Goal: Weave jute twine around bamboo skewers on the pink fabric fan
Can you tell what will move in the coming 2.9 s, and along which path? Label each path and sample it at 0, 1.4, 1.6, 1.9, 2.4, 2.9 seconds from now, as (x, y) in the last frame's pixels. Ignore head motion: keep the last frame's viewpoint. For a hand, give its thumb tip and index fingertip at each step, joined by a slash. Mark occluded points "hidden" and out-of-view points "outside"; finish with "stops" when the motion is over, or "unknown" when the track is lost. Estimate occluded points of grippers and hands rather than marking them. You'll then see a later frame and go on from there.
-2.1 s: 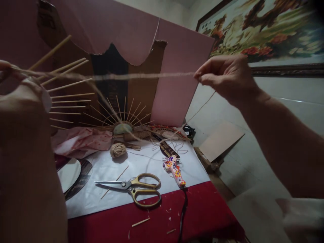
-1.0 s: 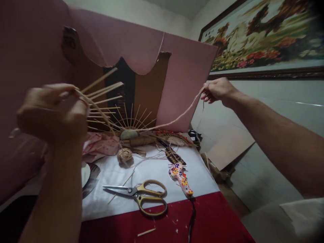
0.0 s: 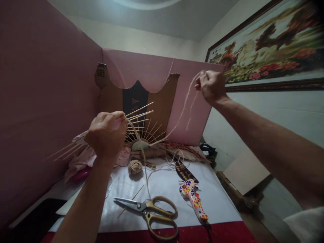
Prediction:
pink fabric fan with bamboo skewers: (124, 128) (133, 130) (133, 130) (134, 130) (129, 128) (119, 126)
jute twine strand: (178, 122) (144, 153) (145, 155) (142, 142) (157, 135) (173, 129)
left hand: (122, 118)/(123, 114) (133, 121)/(134, 118) (133, 121)/(134, 118) (133, 122)/(135, 118) (129, 120)/(130, 116) (120, 118)/(121, 112)

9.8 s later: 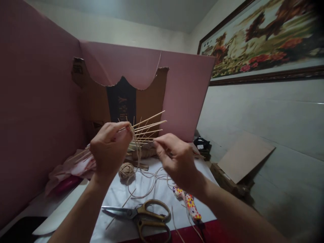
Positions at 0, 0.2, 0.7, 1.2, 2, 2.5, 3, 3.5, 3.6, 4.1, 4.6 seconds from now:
pink fabric fan with bamboo skewers: (130, 137) (132, 140) (137, 143) (138, 144) (139, 144) (144, 143) (145, 144) (146, 143) (146, 144) (141, 143) (142, 144)
jute twine strand: (141, 162) (140, 170) (145, 164) (150, 169) (156, 175) (161, 177) (154, 141) (154, 139) (153, 139) (157, 141) (162, 171)
left hand: (130, 130)/(130, 125) (135, 133)/(136, 128) (143, 137)/(144, 133) (145, 140)/(146, 135) (145, 138)/(143, 133) (147, 141)/(148, 131) (146, 138)/(138, 123) (147, 139)/(143, 129) (146, 138)/(142, 130) (142, 135)/(139, 129) (146, 137)/(143, 132)
right hand: (157, 144)/(152, 143) (139, 144)/(138, 142) (150, 144)/(146, 145) (153, 145)/(151, 149) (159, 140)/(155, 143) (160, 140)/(157, 143) (158, 144)/(153, 148) (159, 143)/(154, 145) (158, 143)/(153, 144) (164, 143)/(159, 146) (163, 146)/(156, 144)

